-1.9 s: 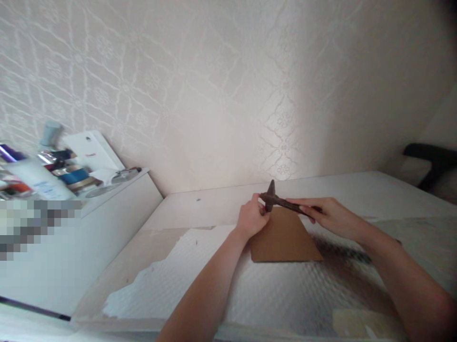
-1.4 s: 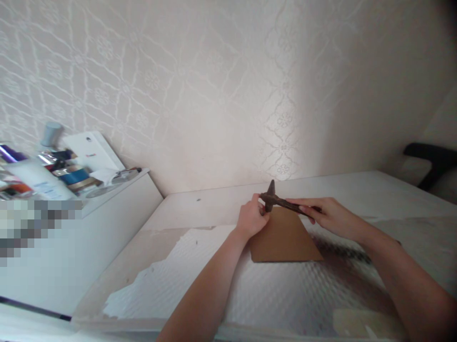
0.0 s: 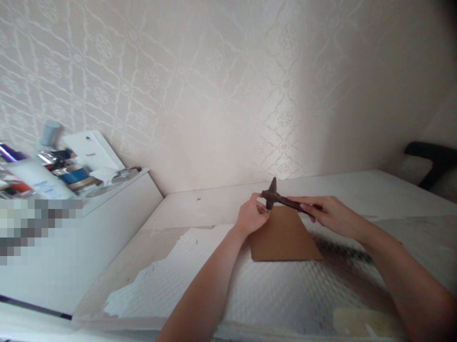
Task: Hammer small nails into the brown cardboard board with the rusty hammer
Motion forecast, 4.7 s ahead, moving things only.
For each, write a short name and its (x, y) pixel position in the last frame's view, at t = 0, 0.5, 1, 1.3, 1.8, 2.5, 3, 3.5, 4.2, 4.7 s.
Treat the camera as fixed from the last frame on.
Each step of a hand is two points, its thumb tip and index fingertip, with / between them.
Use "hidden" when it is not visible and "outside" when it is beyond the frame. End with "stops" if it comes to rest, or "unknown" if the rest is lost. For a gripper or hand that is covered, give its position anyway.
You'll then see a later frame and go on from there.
rusty hammer with long dark handle: (294, 204) (294, 204) (293, 204) (293, 206) (293, 206) (293, 205) (293, 204) (293, 203) (296, 196) (314, 196)
left hand: (265, 214)/(266, 200) (260, 206)/(264, 199) (258, 201)/(263, 198) stops
right hand: (299, 204)/(287, 202) (299, 204)/(286, 201) (299, 204)/(286, 201) (298, 205)/(285, 202) (298, 205)/(285, 202) (298, 205)/(285, 202) (298, 204)/(286, 201) (298, 204)/(286, 200) (304, 199)/(291, 191) (317, 199)/(312, 189)

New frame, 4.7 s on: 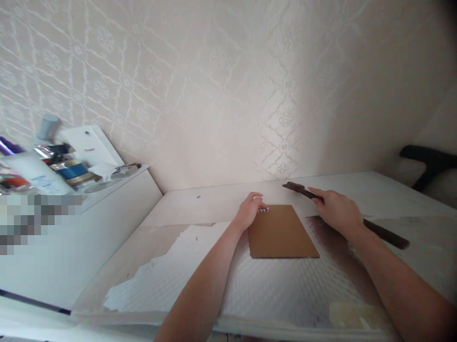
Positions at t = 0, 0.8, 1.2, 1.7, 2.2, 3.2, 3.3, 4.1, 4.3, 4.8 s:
rusty hammer with long dark handle: (313, 196) (324, 207) (324, 207) (324, 207) (324, 207) (324, 207) (324, 207) (324, 207) (324, 207) (313, 199)
small silver nail: (199, 197) (199, 197) (199, 197) (199, 196) (202, 189) (272, 206) stops
left hand: (259, 200)/(263, 198) (228, 191)/(232, 190) (191, 197)/(192, 195) (197, 197)/(197, 197) (200, 190)/(199, 190) (265, 208)/(272, 206) (264, 208)/(272, 207) (264, 212)/(274, 208) (264, 213)/(274, 209) (268, 212)/(272, 209)
right hand: (316, 198)/(311, 189) (291, 206)/(289, 193) (275, 217)/(272, 205) (275, 216)/(271, 207) (274, 215)/(269, 207) (274, 216)/(268, 205) (274, 216)/(269, 205) (275, 216)/(270, 207) (275, 215)/(270, 207) (313, 204)/(315, 194)

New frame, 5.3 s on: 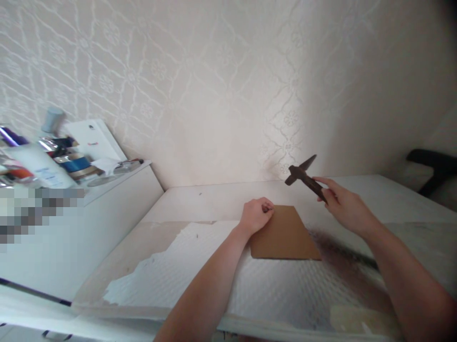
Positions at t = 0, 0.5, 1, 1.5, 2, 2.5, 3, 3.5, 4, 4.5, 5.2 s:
rusty hammer with long dark handle: (316, 188) (299, 201) stops
left hand: (271, 213)/(273, 209) (271, 213)/(269, 198) stops
right hand: (322, 191)/(313, 180) (307, 203)/(294, 195) (305, 205)/(290, 201) stops

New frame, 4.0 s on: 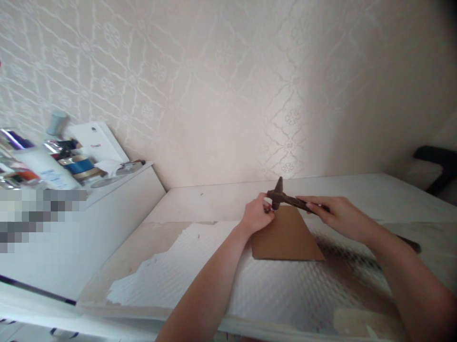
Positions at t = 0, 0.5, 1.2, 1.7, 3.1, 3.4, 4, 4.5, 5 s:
left hand: (270, 214)/(272, 202) (270, 214)/(272, 201) (270, 214)/(273, 201) (270, 214)/(273, 200) (269, 215)/(273, 202) (269, 214)/(273, 202) (270, 214)/(272, 201) (268, 209)/(271, 199) (262, 201)/(268, 199)

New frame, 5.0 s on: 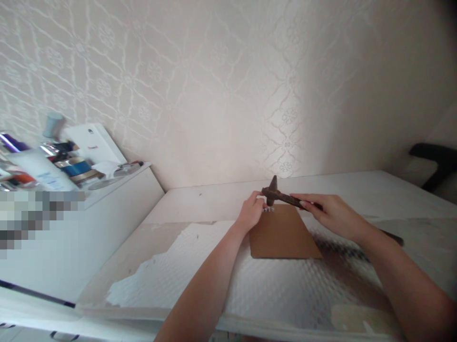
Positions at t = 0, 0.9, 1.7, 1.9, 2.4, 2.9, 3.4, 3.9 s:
rusty hammer with long dark handle: (294, 200) (295, 201) (294, 201) (294, 203) (295, 201) (298, 200) (298, 203) (317, 194)
right hand: (302, 204)/(287, 198) (301, 203)/(287, 199) (301, 203)/(286, 199) (301, 203)/(287, 199) (301, 203)/(287, 199) (304, 201)/(291, 198) (305, 202)/(292, 199) (314, 195)/(311, 184)

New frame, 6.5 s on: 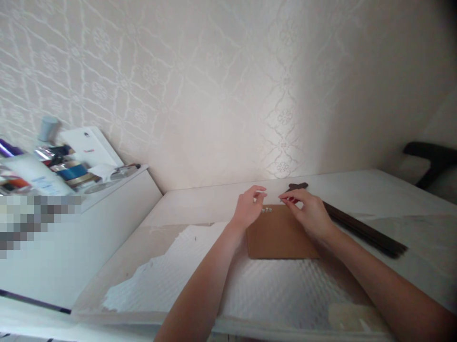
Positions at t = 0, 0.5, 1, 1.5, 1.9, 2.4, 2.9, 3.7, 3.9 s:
small silver nail: (280, 198) (277, 208) (277, 211) stops
left hand: (263, 196)/(267, 193) (265, 198)/(268, 205) (266, 198)/(267, 207) (266, 198)/(268, 207) (264, 191)/(268, 197) (264, 187)/(271, 187) (261, 185)/(270, 186) (265, 185)/(273, 188) (265, 185)/(273, 188)
right hand: (286, 201)/(279, 201) (284, 208)/(278, 210) (281, 212)/(277, 214) (282, 212)/(277, 217) (282, 213)/(277, 217) (284, 213)/(276, 216) (284, 213)/(275, 216) (290, 207)/(280, 206) (305, 201)/(298, 195)

